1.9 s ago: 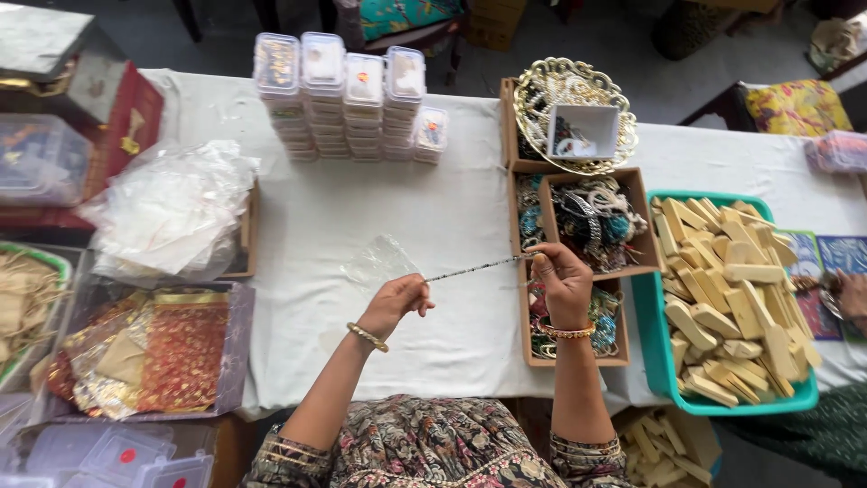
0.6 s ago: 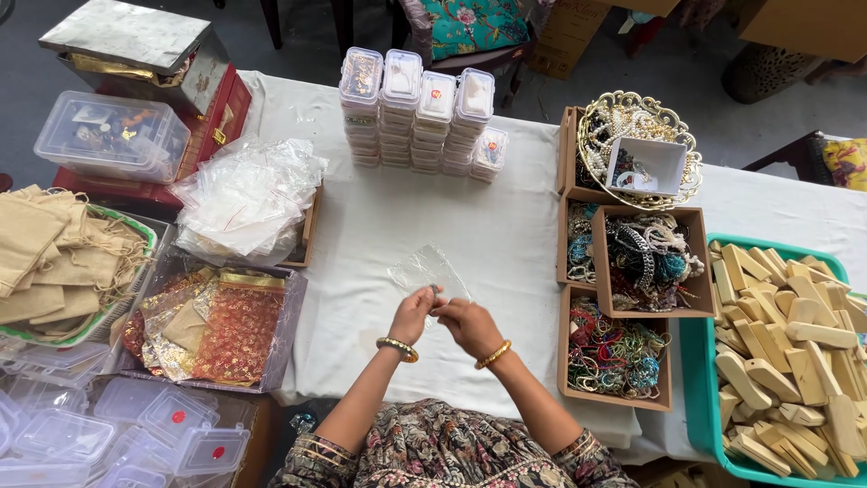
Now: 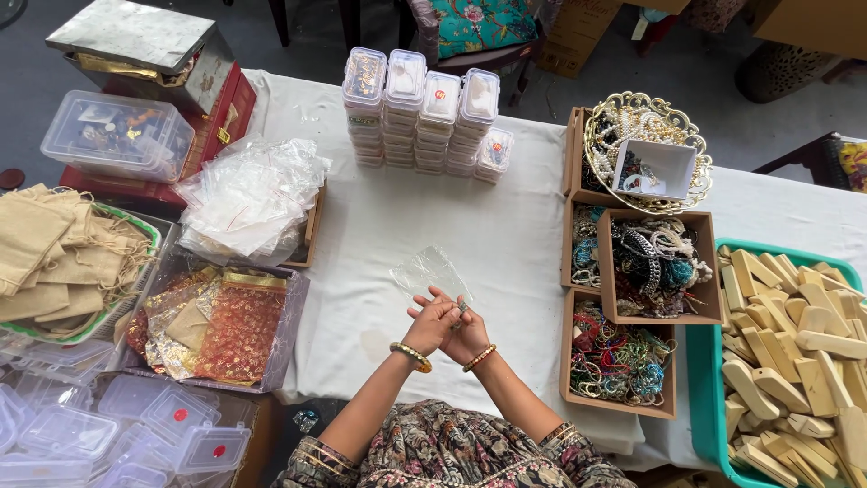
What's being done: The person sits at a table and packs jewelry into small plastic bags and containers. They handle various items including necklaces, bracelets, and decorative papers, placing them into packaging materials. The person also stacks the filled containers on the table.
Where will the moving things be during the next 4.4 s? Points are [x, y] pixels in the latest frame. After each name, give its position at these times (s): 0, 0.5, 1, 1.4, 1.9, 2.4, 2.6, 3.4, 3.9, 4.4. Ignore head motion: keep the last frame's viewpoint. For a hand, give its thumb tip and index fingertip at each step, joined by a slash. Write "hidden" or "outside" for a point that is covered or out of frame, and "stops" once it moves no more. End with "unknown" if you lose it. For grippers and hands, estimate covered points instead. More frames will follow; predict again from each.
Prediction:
dark beaded necklace: [462, 308] [442, 313] [457, 333] [475, 342] [466, 333] [458, 321] [453, 321] [443, 287] [450, 287] [439, 298]
small clear plastic bag: [431, 275] [431, 275] [431, 275] [429, 270] [435, 278] [430, 273] [428, 270] [443, 290] [446, 286] [435, 278]
left hand: [457, 308]/[466, 319] [432, 307]/[431, 303] [428, 304]/[429, 298] [434, 318]/[442, 302] [439, 308]/[433, 302] [434, 304]/[433, 307] [438, 307]/[434, 308] [446, 316]/[447, 302] [433, 309]/[439, 295] [413, 296]/[410, 267]
right hand: [462, 292]/[429, 288] [459, 293]/[433, 291] [462, 321]/[450, 317] [480, 332]/[469, 327] [472, 323]/[461, 319] [463, 310]/[453, 306] [459, 311]/[448, 308] [477, 318]/[477, 308] [463, 326]/[466, 297] [460, 273]/[456, 269]

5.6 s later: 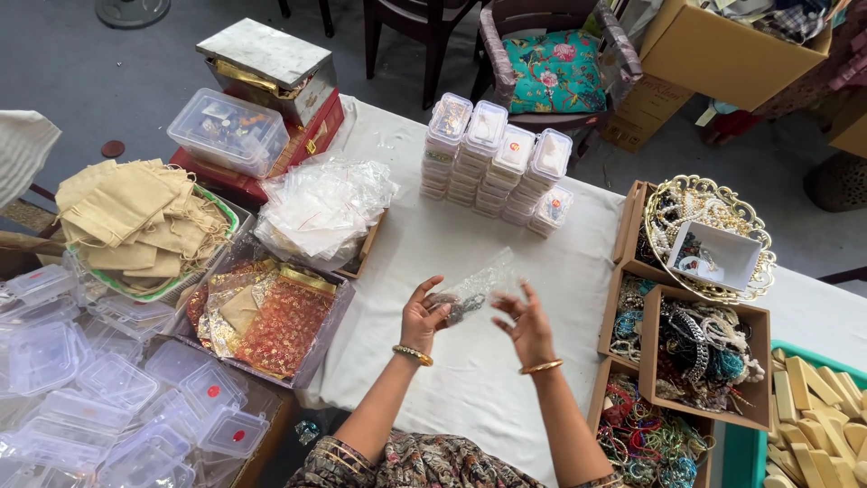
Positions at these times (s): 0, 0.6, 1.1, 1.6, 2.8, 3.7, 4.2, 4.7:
dark beaded necklace: [463, 306] [471, 324] [478, 339] [470, 320] [467, 317] [459, 323] [453, 328] [456, 330]
small clear plastic bag: [474, 290] [481, 290] [478, 323] [473, 310] [460, 311] [452, 314] [454, 322] [454, 329]
left hand: [452, 307]/[447, 280] [459, 305]/[459, 289] [459, 301]/[466, 299] [464, 303]/[468, 294] [452, 291]/[450, 289] [437, 305]/[443, 297] [443, 310]/[444, 305] [447, 313]/[450, 309]
right hand: [531, 298]/[519, 279] [493, 295]/[488, 296] [493, 303]/[489, 299] [502, 300]/[492, 288] [463, 313]/[462, 300] [463, 311]/[460, 302] [458, 316]/[462, 301] [458, 312]/[458, 310]

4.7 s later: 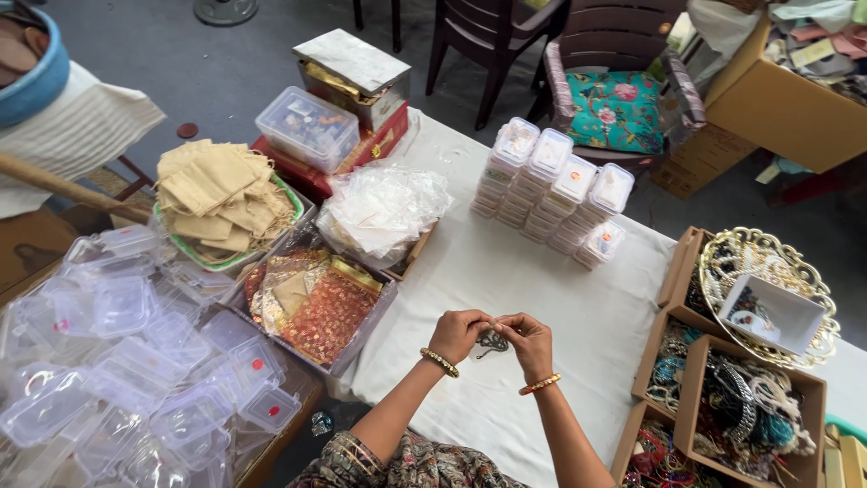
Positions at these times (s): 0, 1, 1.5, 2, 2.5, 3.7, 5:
dark beaded necklace: [492, 342] [508, 336] [508, 340] [553, 369] [536, 388] [527, 387] [510, 361]
small clear plastic bag: [490, 340] [505, 331] [503, 336] [554, 364] [534, 382] [526, 384] [510, 358]
sheer gold organza pouch: [333, 310] [345, 296] [354, 290] [475, 328] [467, 317] stops
red gold-patterned pouch: [331, 314] [343, 301] [352, 294] [474, 328] [466, 317] stops
left hand: [487, 323]/[490, 319] [322, 289]/[321, 287] [343, 270]/[346, 275] [465, 352]/[477, 347] [511, 359]/[504, 332] [499, 344]/[501, 327] [486, 336]/[492, 334]
right hand: [497, 324]/[498, 322] [515, 327]/[511, 322] [513, 331]/[510, 325] [561, 362]/[570, 361] [545, 381]/[557, 380] [535, 381]/[534, 382] [516, 360]/[517, 351]

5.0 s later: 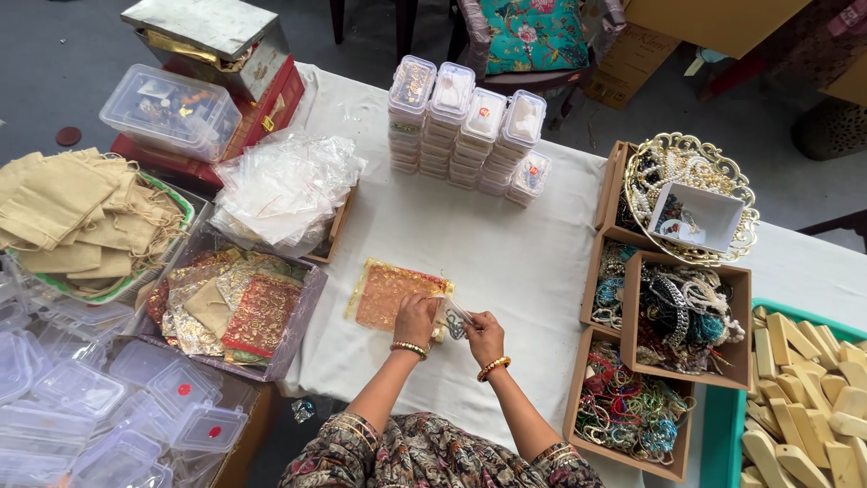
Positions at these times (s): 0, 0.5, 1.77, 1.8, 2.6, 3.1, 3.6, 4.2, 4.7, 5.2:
dark beaded necklace: [457, 324] [448, 326] [445, 309] [445, 309] hidden hidden hidden hidden hidden hidden
small clear plastic bag: [457, 321] [449, 324] [443, 308] [444, 308] hidden hidden hidden hidden hidden hidden
sheer gold organza pouch: [400, 298] [398, 295] [415, 302] [415, 302] [402, 313] [418, 306] [442, 278] [473, 300] [468, 310] [449, 341]
left hand: [427, 307]/[432, 303] [434, 317]/[443, 301] [446, 334]/[446, 332] [446, 335]/[446, 334] [405, 307]/[411, 310] [407, 291]/[412, 307] [371, 271]/[356, 246] [443, 293]/[441, 290] [438, 302]/[437, 306] [427, 321]/[421, 313]
right hand: [463, 322]/[462, 313] [455, 322]/[456, 316] [463, 311]/[475, 299] [464, 313]/[475, 299] [446, 307]/[444, 298] [450, 303]/[456, 298] [453, 286]/[450, 282] [498, 306]/[504, 293] [492, 308]/[496, 312] [483, 334]/[497, 310]

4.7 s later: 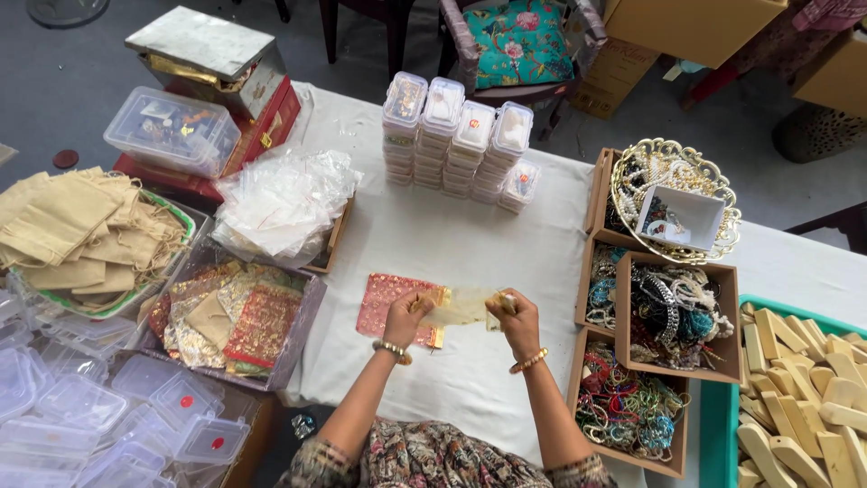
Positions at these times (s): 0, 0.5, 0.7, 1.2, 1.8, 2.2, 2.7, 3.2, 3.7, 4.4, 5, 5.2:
sheer gold organza pouch: [463, 306] [447, 338] [447, 338] [451, 328] [450, 317] [440, 322] [436, 318] [440, 304] [440, 287] [433, 291] [428, 293] [433, 277]
left hand: [433, 299]/[433, 303] [425, 320]/[419, 312] [422, 326]/[416, 318] [413, 318]/[409, 301] [417, 318]/[404, 299] [417, 326]/[405, 311] [419, 326]/[401, 312] [428, 321]/[430, 303] [431, 307]/[428, 285] [410, 318]/[414, 287] [422, 292]/[416, 287] [431, 298]/[425, 289]
right hand: [486, 303]/[490, 306] [479, 330]/[492, 305] [460, 332]/[464, 313] [479, 315]/[486, 311] [477, 317]/[477, 314] [454, 329]/[451, 321] [455, 313]/[453, 319] [452, 317]/[452, 303] [476, 300]/[497, 263] [458, 280]/[466, 255] [445, 293]/[451, 268] [460, 299]/[464, 276]

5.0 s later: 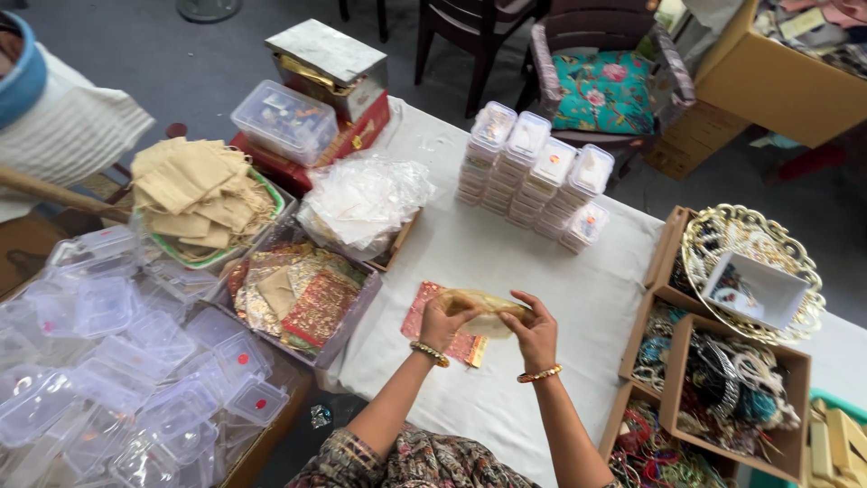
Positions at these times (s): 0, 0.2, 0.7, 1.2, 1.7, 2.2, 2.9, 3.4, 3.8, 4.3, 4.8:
sheer gold organza pouch: [482, 310] [488, 296] [467, 335] [467, 333] [474, 335] [480, 324] [491, 332] [504, 340] [518, 317] [510, 337] [479, 356]
left hand: [477, 309]/[472, 302] [482, 317]/[478, 307] [454, 340]/[446, 334] [458, 337]/[441, 315] [457, 327]/[457, 318] [478, 315]/[469, 304] [498, 334]/[502, 302] [497, 334]/[506, 307] [504, 343]/[492, 318] [506, 346]/[500, 317] [472, 331]/[472, 335]
right hand: [500, 314]/[510, 291] [511, 324]/[519, 302] [480, 341]/[493, 323] [480, 331]/[489, 318] [491, 327]/[492, 323] [490, 320]/[498, 300] [490, 329]/[486, 322] [503, 331]/[506, 311] [526, 312]/[531, 306] [519, 338]/[519, 332] [496, 347]/[484, 348]

